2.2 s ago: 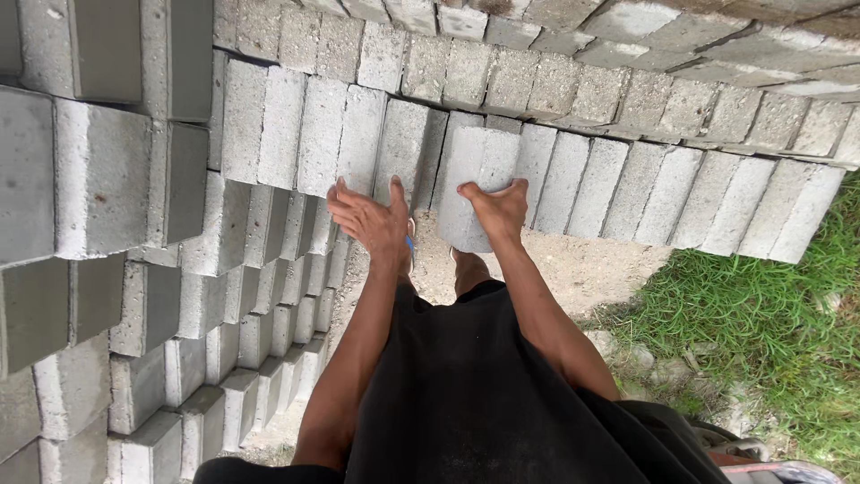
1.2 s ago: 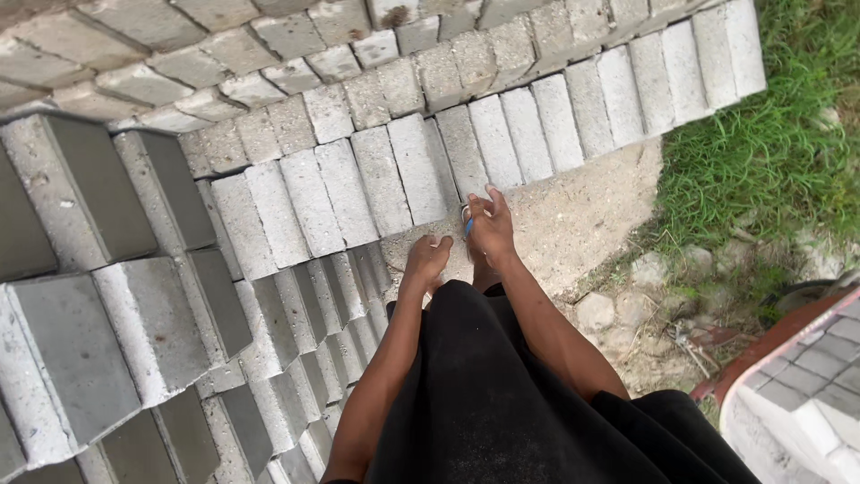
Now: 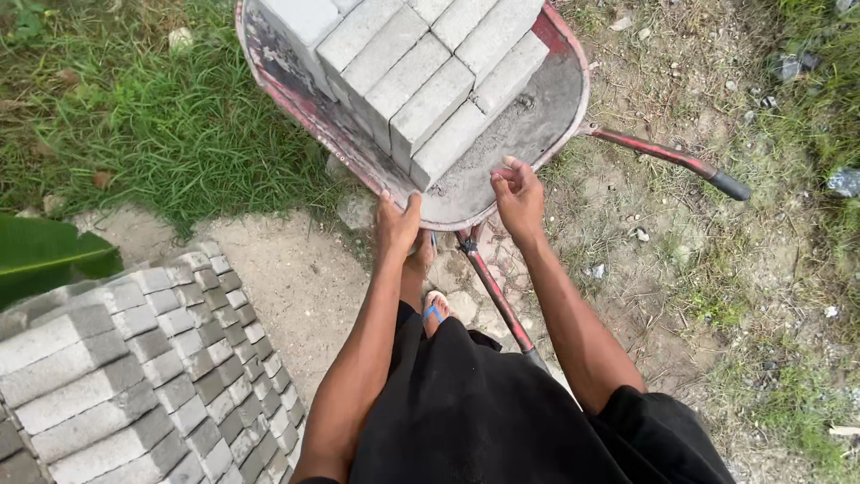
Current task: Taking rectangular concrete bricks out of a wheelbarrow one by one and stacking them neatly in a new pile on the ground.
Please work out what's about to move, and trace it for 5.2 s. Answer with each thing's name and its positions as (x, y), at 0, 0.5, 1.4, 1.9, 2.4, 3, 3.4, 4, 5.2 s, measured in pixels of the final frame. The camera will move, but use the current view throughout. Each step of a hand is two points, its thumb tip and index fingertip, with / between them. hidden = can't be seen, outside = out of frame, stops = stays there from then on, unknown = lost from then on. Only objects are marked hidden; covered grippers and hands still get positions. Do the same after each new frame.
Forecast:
gray concrete brick: (447, 142) (447, 142) (450, 134) (428, 154) (280, 326) outside outside outside outside
gray concrete brick: (511, 74) (511, 74) (504, 93) (501, 123) (339, 249) outside outside outside outside
left hand: (416, 196)/(384, 200) (424, 100)/(407, 134) (458, 136)/(422, 107) (440, 171)/(403, 157) (308, 343)/(281, 366) outside outside outside outside
right hand: (493, 177)/(503, 156) (516, 5)/outside (523, 57)/(503, 41) (498, 130)/(520, 100) (329, 290)/(335, 244) outside outside outside (94, 483)/(96, 464)

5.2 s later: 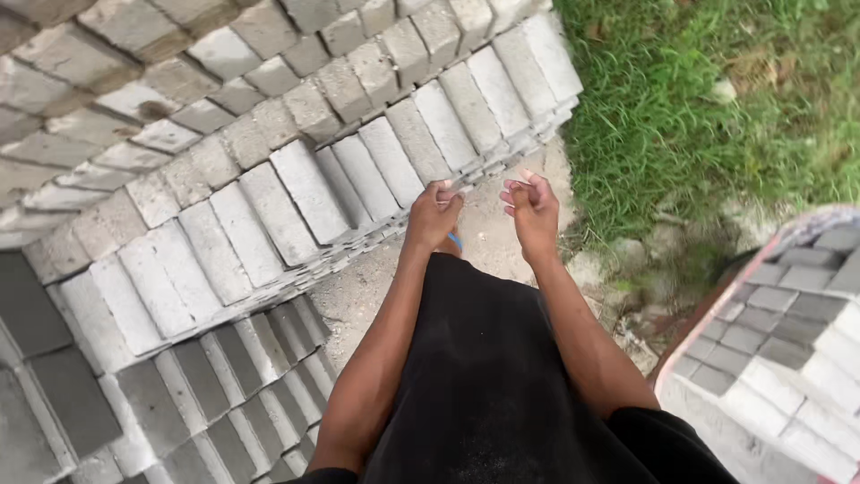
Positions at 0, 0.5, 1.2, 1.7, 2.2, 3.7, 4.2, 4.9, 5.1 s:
gray concrete brick: (840, 362) (840, 362) (840, 362) (840, 372) (821, 367) (330, 172) (329, 169) (335, 181) (342, 190)
gray concrete brick: outside outside outside outside outside (455, 186) (366, 150) (371, 164) (376, 171)
left hand: (463, 200)/(451, 191) (682, 378)/(664, 349) outside/(813, 323) (845, 371)/(788, 351) (797, 388)/(822, 356) (358, 175)/(304, 187) (340, 209)/(315, 248) (362, 207)/(375, 236) (410, 220)/(395, 232)
right hand: (513, 189)/(521, 181) (722, 430)/(732, 428) outside outside outside (437, 190)/(479, 147) (344, 163)/(380, 142) (384, 162)/(397, 163) (428, 175)/(439, 163)

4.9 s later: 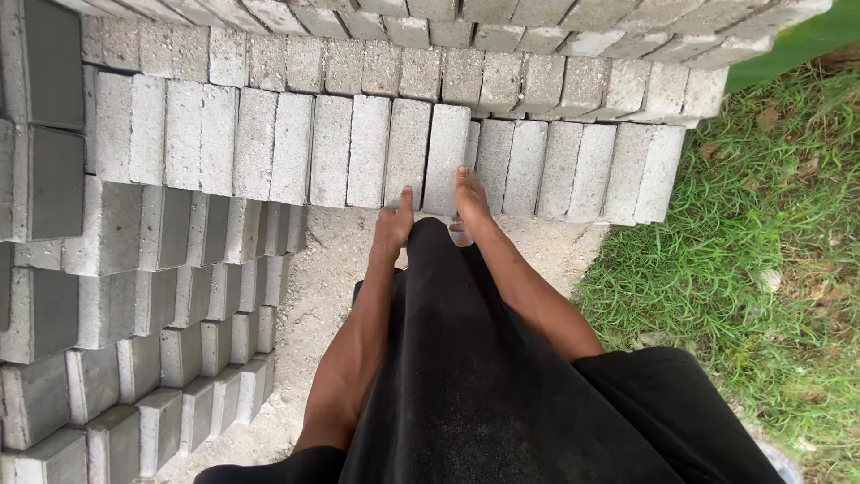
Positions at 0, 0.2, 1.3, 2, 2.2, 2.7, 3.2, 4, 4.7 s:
gray concrete brick: outside outside outside outside outside outside outside (515, 190) (494, 166)
gray concrete brick: outside outside outside outside outside outside outside (605, 315) (535, 161)
left hand: (412, 192)/(405, 218) (443, 230)/(423, 226) outside outside outside outside outside (526, 220)/(490, 205) (454, 209)/(428, 232)
right hand: (459, 170)/(469, 174) (487, 214)/(503, 206) outside outside outside outside outside (593, 318)/(626, 299) (512, 167)/(552, 158)

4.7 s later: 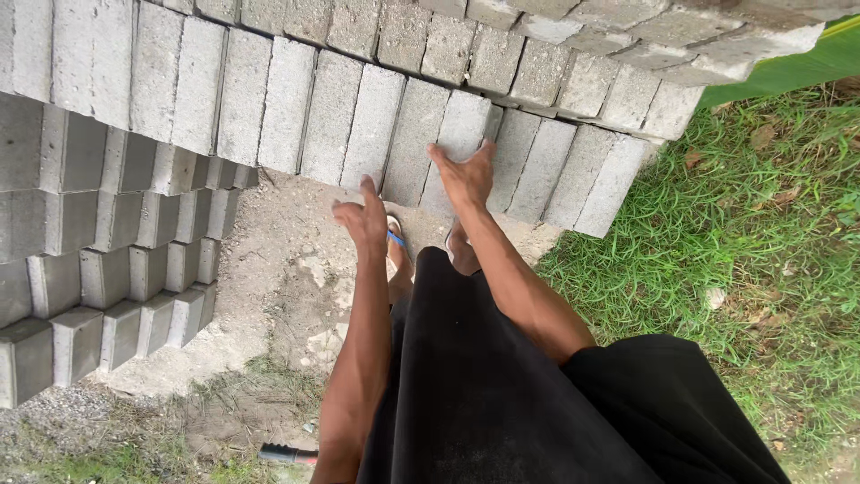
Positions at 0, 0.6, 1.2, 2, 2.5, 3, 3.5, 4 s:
gray concrete brick: outside outside outside outside outside outside outside (556, 244)
gray concrete brick: outside outside outside outside outside outside outside (596, 371)
left hand: (372, 179)/(344, 196) (389, 174)/(384, 199) (511, 355)/(509, 331) outside outside outside (566, 483)/(575, 447) (541, 256)/(515, 228)
right hand: (429, 148)/(484, 144) (468, 163)/(478, 157) (532, 391)/(544, 388) outside outside outside outside (581, 378)/(612, 376)

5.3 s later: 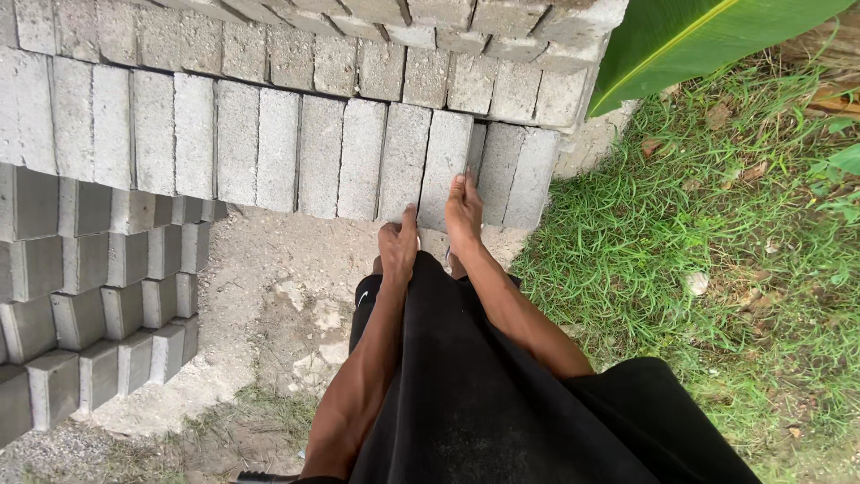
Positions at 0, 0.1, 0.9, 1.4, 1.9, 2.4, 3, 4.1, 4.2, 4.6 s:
pale gray concrete brick: outside outside outside outside outside outside (564, 333) (472, 182) (475, 189) (481, 177)
gray concrete brick: outside outside outside outside outside outside outside (519, 189) (521, 193) (523, 184)
left hand: (412, 222)/(414, 237) (416, 229)/(411, 228) (520, 451)/(516, 422) outside outside outside (568, 344)/(535, 322) (470, 250)/(471, 257) (472, 250)/(476, 262) (515, 290)/(500, 275)
right hand: (458, 180)/(462, 177) (460, 179)/(464, 175) outside outside outside outside outside (531, 207)/(535, 212) (530, 205)/(532, 211) (587, 284)/(595, 284)

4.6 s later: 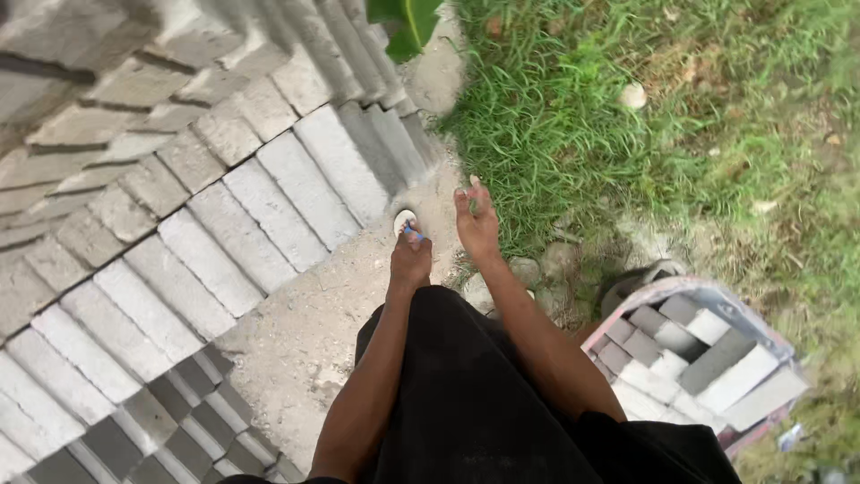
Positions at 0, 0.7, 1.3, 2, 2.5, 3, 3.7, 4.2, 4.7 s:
pale gray concrete brick: (736, 378) (736, 378) (753, 351) (718, 320) (493, 366) outside outside outside outside
beige-gray concrete brick: (766, 398) (766, 398) (766, 364) (746, 356) (545, 342) (228, 461) outside outside outside
left hand: (427, 245)/(414, 241) (717, 358)/(685, 328) (766, 370)/(719, 336) (719, 334)/(682, 302) (505, 375)/(458, 356) outside outside outside outside
right hand: (458, 193)/(472, 183) (771, 408)/(777, 409) (831, 391)/(798, 376) (754, 364)/(770, 365) (540, 376)/(569, 344) outside/(240, 445) outside outside outside

